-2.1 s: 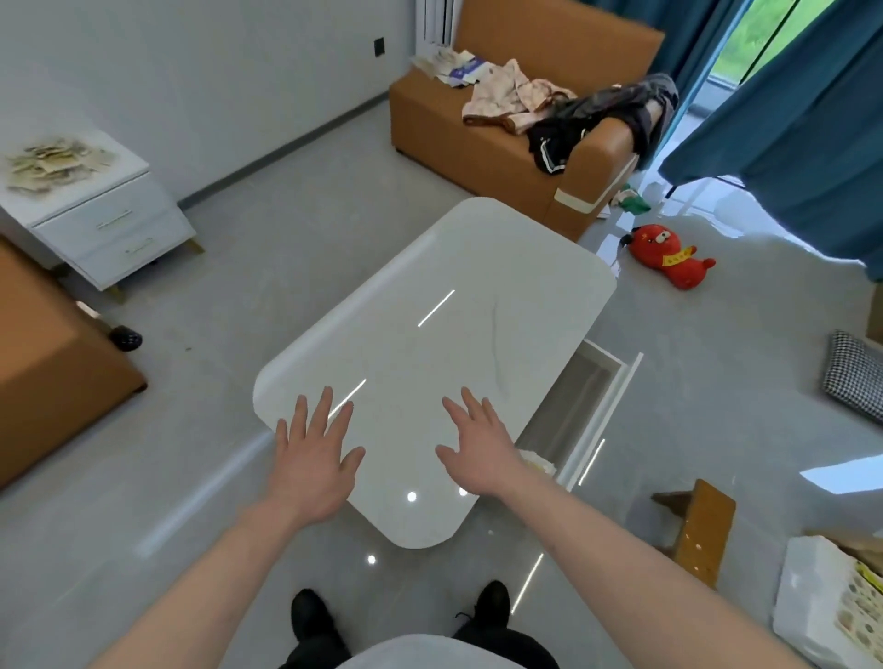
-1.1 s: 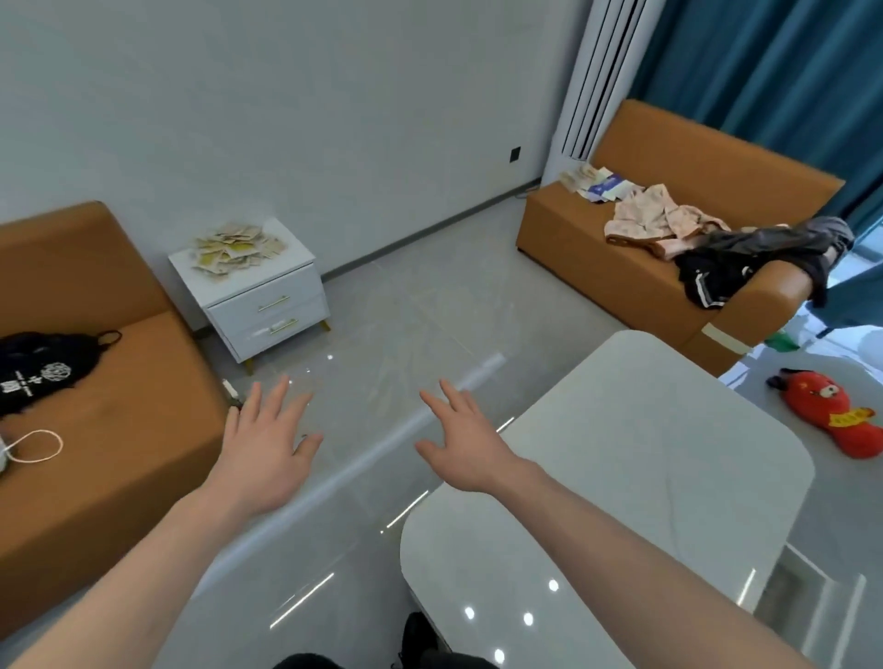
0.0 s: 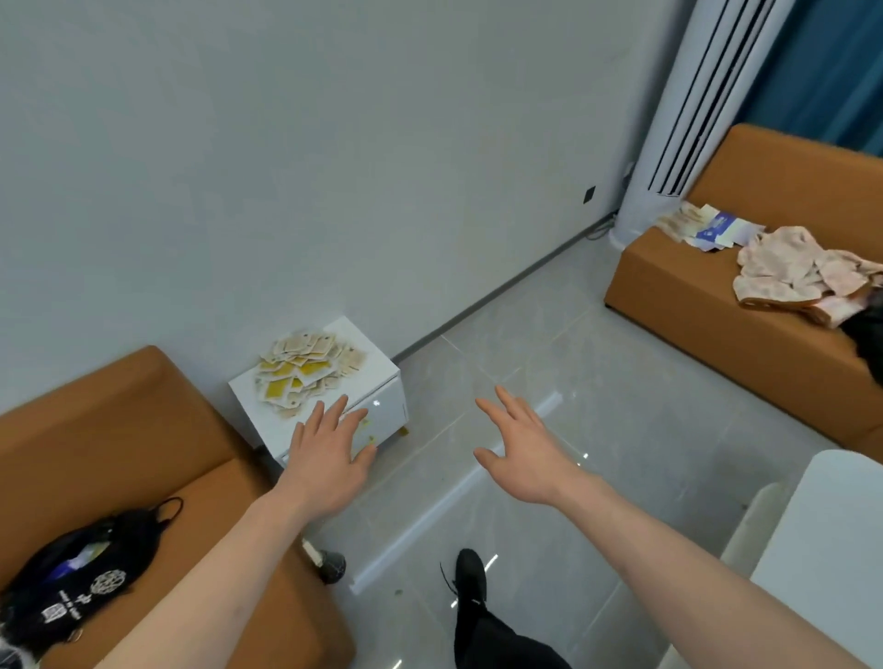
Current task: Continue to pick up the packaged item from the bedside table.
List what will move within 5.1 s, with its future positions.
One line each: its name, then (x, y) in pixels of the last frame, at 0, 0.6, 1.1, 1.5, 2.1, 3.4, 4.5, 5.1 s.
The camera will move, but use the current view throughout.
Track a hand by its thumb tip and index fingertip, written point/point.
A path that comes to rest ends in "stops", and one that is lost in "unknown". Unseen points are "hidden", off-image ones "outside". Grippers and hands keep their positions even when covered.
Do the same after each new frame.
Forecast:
bunch of beige and yellow packets: hidden hidden hidden hidden hidden (315, 333) (346, 352) (354, 358)
left hand: (372, 437)/(363, 403) (314, 348)/(302, 333) (287, 318)/(279, 312) (295, 325)/(285, 317) (314, 349)/(298, 331) (269, 354)/(280, 332) (299, 345)/(295, 341) (292, 335)/(288, 333)
right hand: (478, 446)/(483, 393) (402, 317)/(398, 287) (352, 294)/(355, 273) (342, 296)/(346, 281) (345, 337)/(347, 323) (322, 332)/(326, 320) (347, 352)/(349, 350) (359, 359)/(361, 357)

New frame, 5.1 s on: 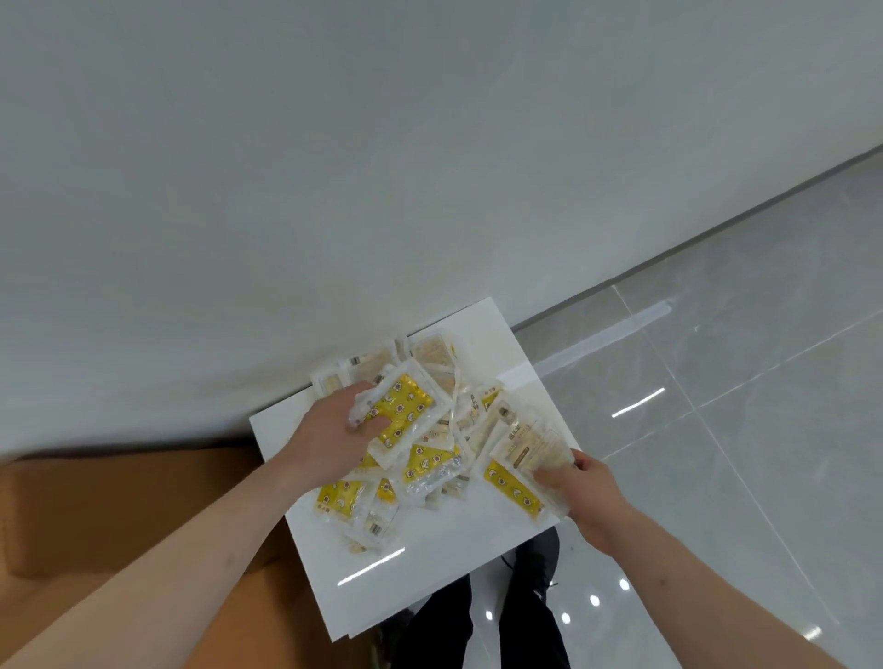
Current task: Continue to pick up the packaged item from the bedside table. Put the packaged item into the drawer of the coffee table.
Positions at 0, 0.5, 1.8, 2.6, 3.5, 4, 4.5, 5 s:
bunch of yellow and white packets: (403, 410) (399, 457) (406, 472) outside hidden hidden hidden hidden
bunch of beige and yellow packets: (520, 465) (517, 449) (511, 475) outside hidden hidden hidden hidden
left hand: (389, 412)/(377, 380) (388, 468)/(366, 423) (392, 481)/(374, 434) outside/(396, 649) unknown
right hand: (534, 481)/(535, 464) (522, 452)/(540, 426) (517, 488)/(531, 469) outside unknown

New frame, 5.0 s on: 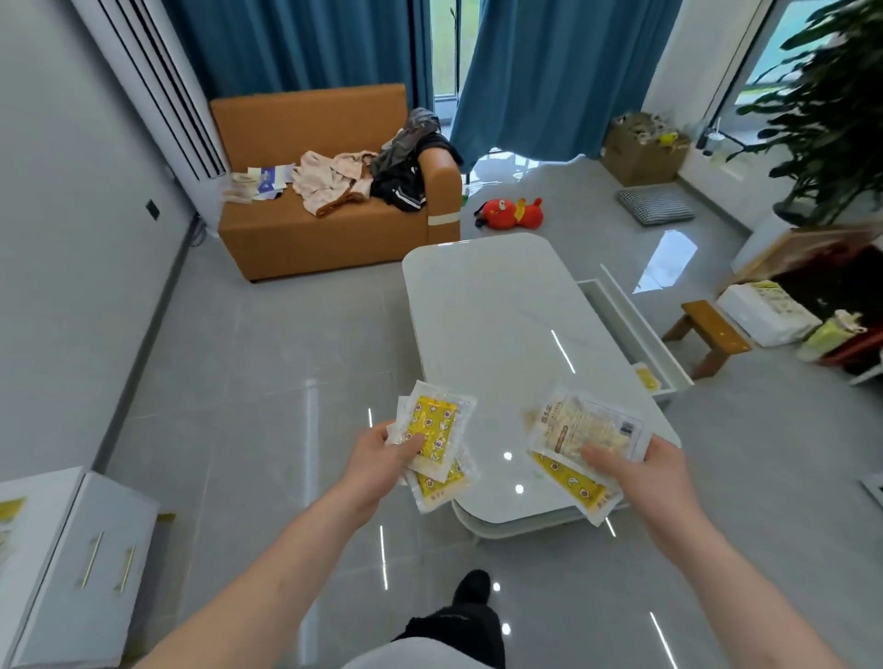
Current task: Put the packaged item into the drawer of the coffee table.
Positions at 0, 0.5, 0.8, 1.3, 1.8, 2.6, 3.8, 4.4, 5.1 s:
bunch of yellow and white packets: (435, 444) (609, 375) (725, 338) (789, 327) (745, 294) (692, 272) (619, 339) (626, 329) hidden
bunch of beige and yellow packets: (585, 448) (756, 388) (856, 367) outside (841, 274) (750, 254) (670, 317) (667, 314) (620, 343)
left hand: (420, 440)/(421, 435) (598, 370)/(593, 365) (717, 329)/(703, 322) (781, 317)/(751, 321) (735, 288)/(729, 292) (687, 272)/(683, 275) (619, 343)/(617, 347) (636, 336)/(621, 329) (604, 341)/(568, 318)
right hand: (582, 450)/(586, 438) (766, 382)/(772, 371) (878, 359)/(882, 350) outside (864, 260)/(859, 251) (764, 239)/(757, 235) (672, 306)/(668, 304) (670, 302)/(665, 300) (627, 327)/(622, 328)

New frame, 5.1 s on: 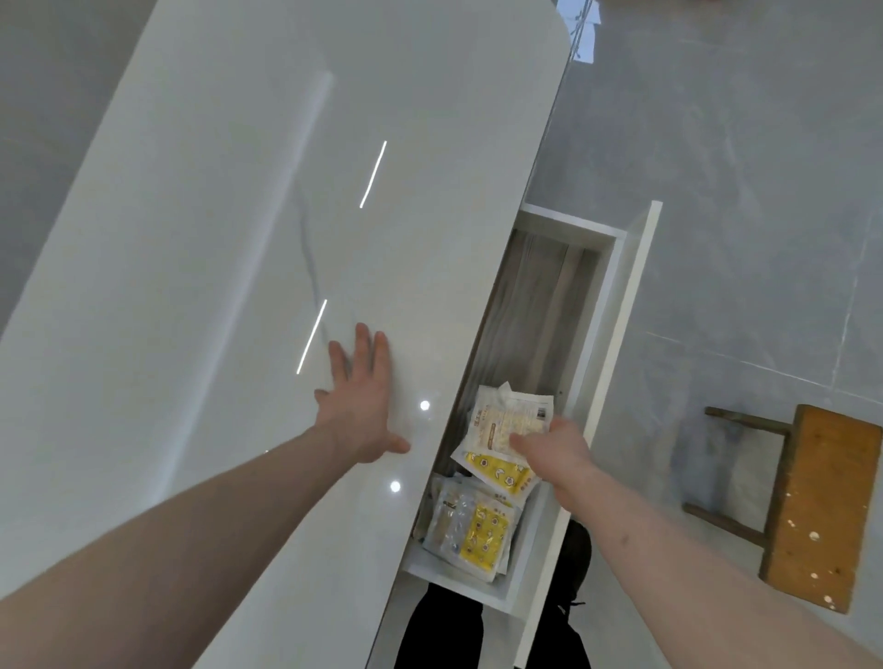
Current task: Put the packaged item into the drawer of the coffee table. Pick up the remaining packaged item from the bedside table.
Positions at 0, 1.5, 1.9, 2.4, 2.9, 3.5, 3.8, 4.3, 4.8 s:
left hand: (410, 446)/(375, 334) (408, 441)/(374, 335) (400, 439)/(377, 337) outside/(398, 602) unknown
right hand: (514, 439)/(518, 424) (524, 447)/(524, 426) (518, 471)/(536, 429) outside/(592, 618) unknown

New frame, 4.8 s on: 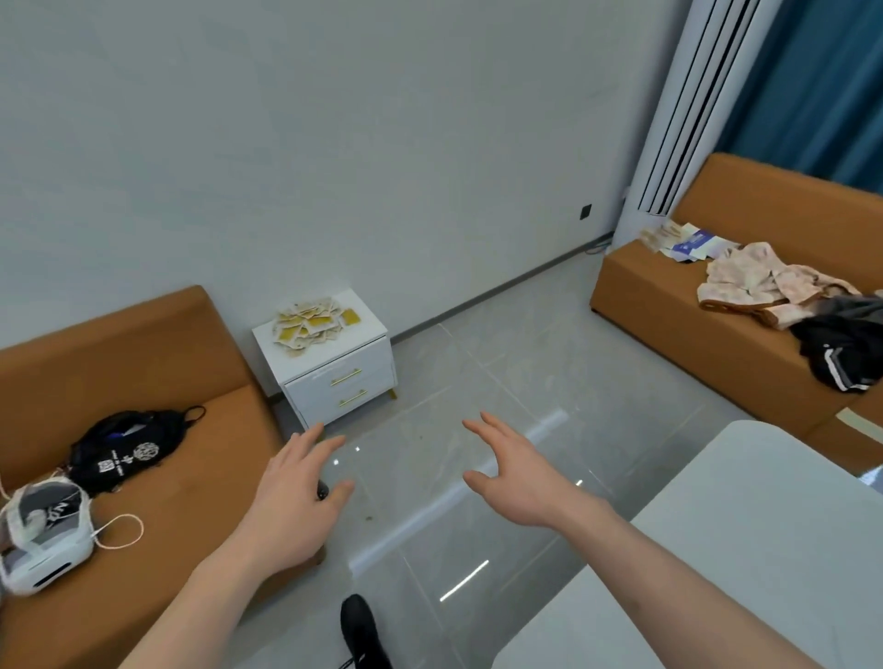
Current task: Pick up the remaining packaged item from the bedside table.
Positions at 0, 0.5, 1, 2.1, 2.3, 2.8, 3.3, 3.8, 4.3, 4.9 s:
fanned stack of beige and yellow packets: hidden hidden hidden hidden hidden (303, 305) (299, 304) (271, 306) (251, 310) (253, 308)
left hand: (349, 476)/(344, 431) (307, 349)/(307, 321) (293, 294)/(290, 279) (278, 262)/(273, 266) (285, 279)/(277, 285) (310, 300)/(279, 310) (300, 298)/(298, 303) (268, 303)/(268, 307) (250, 307)/(248, 309) (251, 305)/(251, 307)
right hand: (467, 471)/(467, 415) (387, 345)/(398, 309) (360, 286)/(367, 262) (318, 247)/(326, 246) (317, 262)/(326, 264) (328, 292)/(335, 289) (329, 296)/(333, 292) (300, 301)/(303, 300) (290, 314)/(283, 312) (291, 317)/(297, 318)

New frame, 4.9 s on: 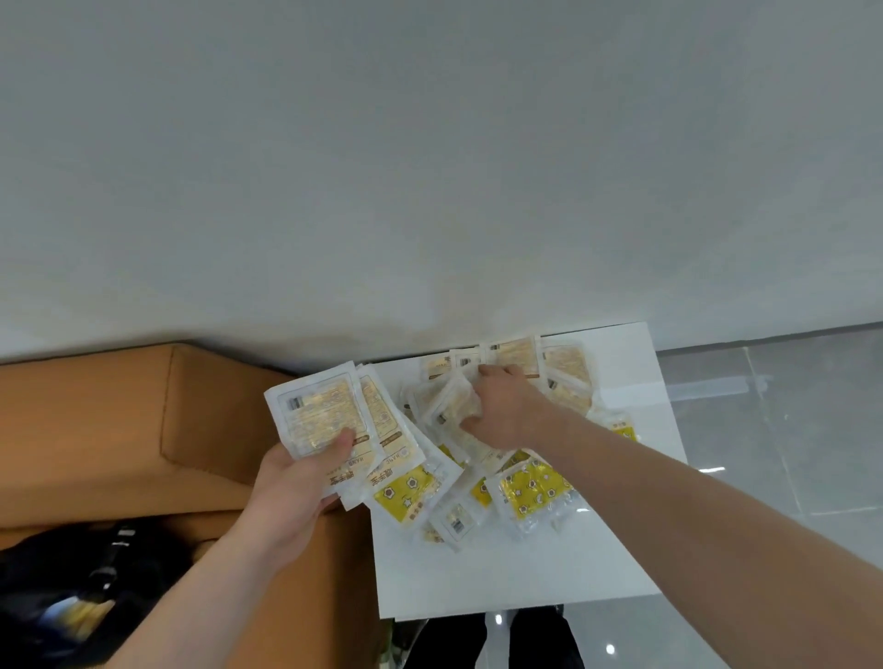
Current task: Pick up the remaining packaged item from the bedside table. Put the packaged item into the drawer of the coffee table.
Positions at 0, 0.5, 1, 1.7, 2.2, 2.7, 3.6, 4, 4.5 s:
fanned stack of beige and yellow packets: (359, 439) (341, 442) (373, 623) hidden hidden hidden hidden hidden hidden
small bunch of beige packets: (457, 417) (468, 412) outside hidden hidden hidden hidden hidden hidden
left hand: (353, 438)/(355, 417) (335, 439)/(332, 415) (369, 657)/(374, 539) unknown
right hand: (465, 422)/(476, 400) (481, 407)/(487, 399) outside unknown

